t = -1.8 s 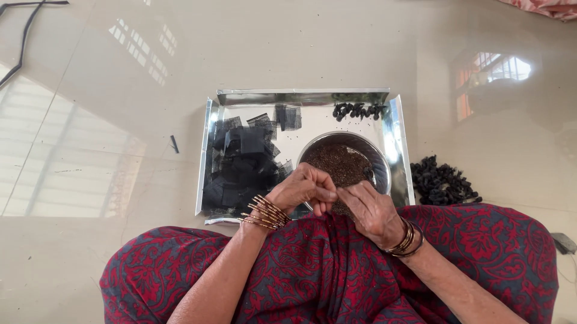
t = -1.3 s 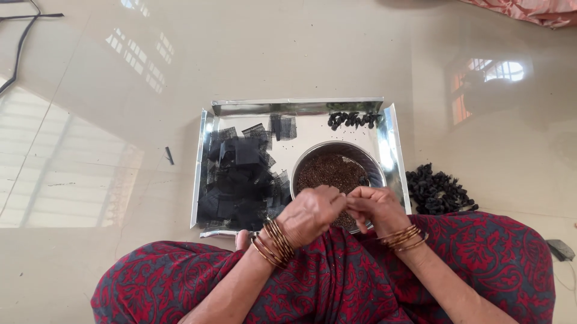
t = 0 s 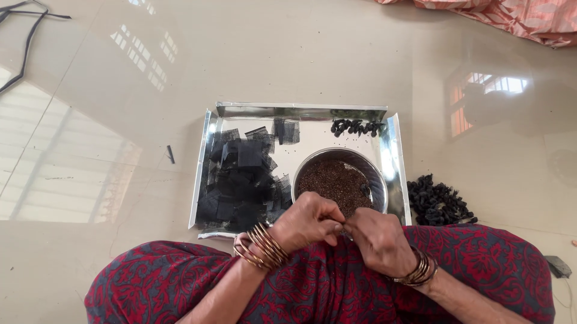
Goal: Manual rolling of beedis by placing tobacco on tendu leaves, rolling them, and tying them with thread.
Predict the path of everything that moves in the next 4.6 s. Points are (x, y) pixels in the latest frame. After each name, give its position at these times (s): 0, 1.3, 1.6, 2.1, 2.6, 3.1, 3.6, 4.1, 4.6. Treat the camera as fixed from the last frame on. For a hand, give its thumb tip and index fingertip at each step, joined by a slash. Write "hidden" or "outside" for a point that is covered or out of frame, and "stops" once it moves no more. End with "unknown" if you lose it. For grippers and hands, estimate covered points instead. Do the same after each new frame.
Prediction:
small black cloth bundle: (344, 227) (348, 228) (347, 200) (338, 141) (344, 127) hidden hidden hidden hidden
black cloth square wrapper: hidden hidden hidden hidden hidden hidden hidden (291, 163) (320, 163)
left hand: (341, 227)/(345, 227) (341, 228)/(345, 221) (334, 199)/(341, 203) (292, 181)/(292, 172) (289, 190)/(288, 188) (295, 185)/(296, 182) (292, 187)/(293, 180) (283, 160)/(272, 149) (308, 163)/(307, 156)
right hand: (350, 227)/(351, 226) (352, 233)/(361, 236) (355, 198)/(358, 208) (345, 130)/(358, 124) (349, 120)/(355, 122) (359, 132)/(369, 140) (368, 184)/(375, 190) (369, 197)/(372, 197) (352, 211)/(351, 209)

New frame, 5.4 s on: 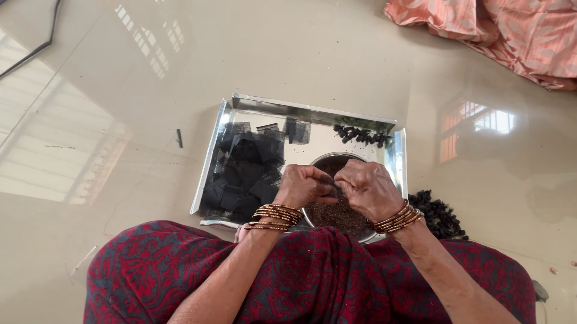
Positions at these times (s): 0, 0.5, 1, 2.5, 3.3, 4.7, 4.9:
black cloth square wrapper: (334, 184) (332, 187) (344, 185) (344, 199) (346, 197) (354, 197) (352, 196)
left hand: (327, 185)/(331, 181) (331, 188)/(337, 183) (330, 186)/(332, 181) (333, 192)/(333, 191) (334, 190)/(332, 189) (345, 192)/(341, 191) (345, 186)/(340, 187)
right hand: (337, 180)/(337, 180) (345, 189)/(337, 186) (375, 172)/(376, 171) (344, 224)/(350, 223) (361, 207)/(361, 196) (360, 201)/(360, 200) (362, 202)/(361, 199)

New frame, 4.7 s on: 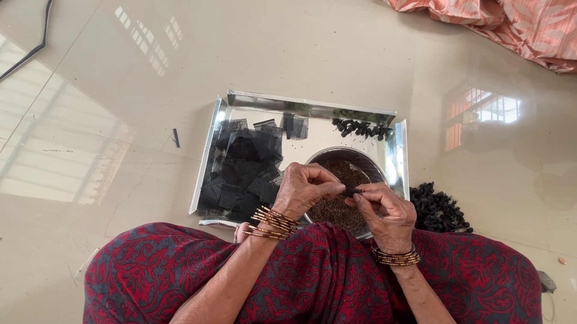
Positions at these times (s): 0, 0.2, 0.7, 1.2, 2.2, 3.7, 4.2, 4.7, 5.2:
black cloth square wrapper: (351, 192) (348, 190) (349, 189) (344, 179) (340, 188) (328, 208) (349, 193) (360, 201) (367, 220)
left hand: (341, 186)/(337, 185) (341, 180)/(336, 181) (342, 184)/(341, 174) (338, 178)/(337, 172) (319, 203)/(316, 194) (321, 195)/(328, 194) (343, 191)/(348, 187) (351, 203)/(354, 199) (360, 220)/(358, 220)
right hand: (356, 196)/(357, 194) (358, 196)/(358, 194) (359, 195)/(360, 181) (353, 183)/(348, 178) (346, 190)/(339, 186) (328, 217)/(331, 209) (354, 192)/(355, 190) (362, 201)/(363, 199) (378, 246)/(371, 214)

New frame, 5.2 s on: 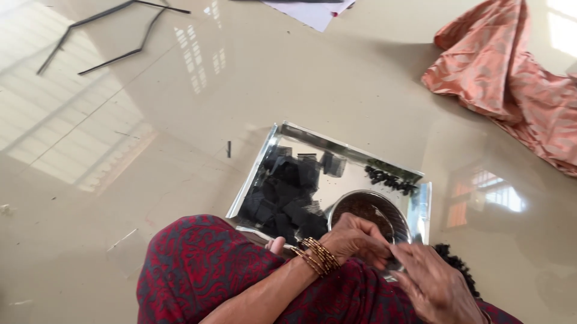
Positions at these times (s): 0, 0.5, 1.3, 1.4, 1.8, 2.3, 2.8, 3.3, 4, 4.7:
black cloth square wrapper: (391, 249) (398, 275) (402, 274) (405, 275) (413, 274) (387, 253) (400, 284) (398, 281) (395, 276) (403, 273)
left hand: (385, 248)/(382, 248) (389, 271)/(394, 268) (390, 270)/(391, 268) (391, 271)/(394, 269) (399, 276)/(396, 275) (385, 258)/(381, 261) (389, 280)/(392, 280) (406, 290)/(417, 268) (390, 276)/(395, 277) (386, 289)/(396, 279)
right hand: (398, 275)/(397, 244) (418, 292)/(402, 267) (409, 278)/(408, 267) (409, 282)/(413, 282) (423, 276)/(410, 277) (412, 285)/(393, 249) (417, 298)/(410, 282) (432, 253)/(406, 272) (417, 300)/(396, 267) (404, 283)/(396, 280)

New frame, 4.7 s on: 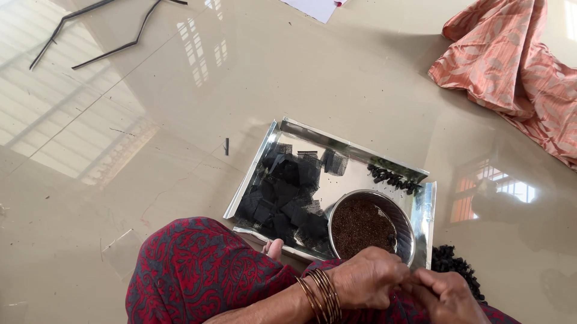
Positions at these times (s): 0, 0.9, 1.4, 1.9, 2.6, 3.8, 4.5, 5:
black cloth square wrapper: (408, 278) (403, 267) (394, 278) (397, 260) (364, 180) (377, 175) hidden hidden
black cloth square wrapper: (334, 163) (334, 163) (334, 163) (334, 163) (334, 163) (334, 163) (335, 165) (317, 175)
left hand: (390, 295)/(400, 285) (388, 269)/(403, 258) (389, 277)/(393, 277) (381, 270)/(397, 265) (367, 180)/(367, 180) (366, 165)/(366, 169) (332, 165)/(326, 161) (311, 164)/(306, 165)
right hand: (408, 288)/(400, 284) (409, 275)/(403, 276) (413, 306)/(400, 271) (393, 262)/(394, 270) (420, 234)/(413, 242) (392, 235)/(388, 248) (356, 259)/(359, 252) (362, 252)/(362, 247)

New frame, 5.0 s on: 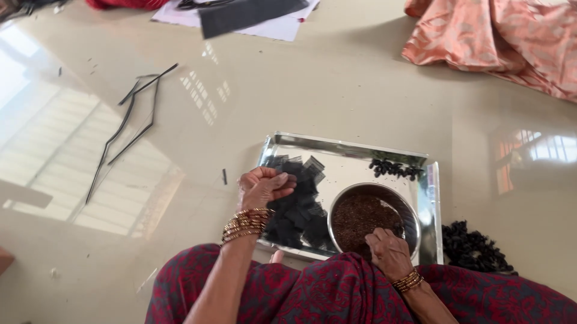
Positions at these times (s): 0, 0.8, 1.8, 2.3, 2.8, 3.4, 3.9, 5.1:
black cloth square wrapper: (294, 183) (339, 213) (349, 215) (349, 219) (350, 218) (351, 219) (349, 221) (352, 215)
left hand: (286, 175)/(283, 177) (335, 215)/(342, 208) (338, 213)/(342, 208) (340, 215)/(343, 212) (339, 215)/(340, 212) (341, 213)/(339, 212) (335, 214)/(339, 212) (346, 211)/(343, 214)
right hand: (371, 244)/(369, 239) (355, 213)/(346, 208) (374, 211)/(379, 220) (360, 217)/(358, 213) (367, 218)/(364, 213) (368, 221)/(366, 217) (371, 225)/(365, 219) (361, 215)/(360, 213)

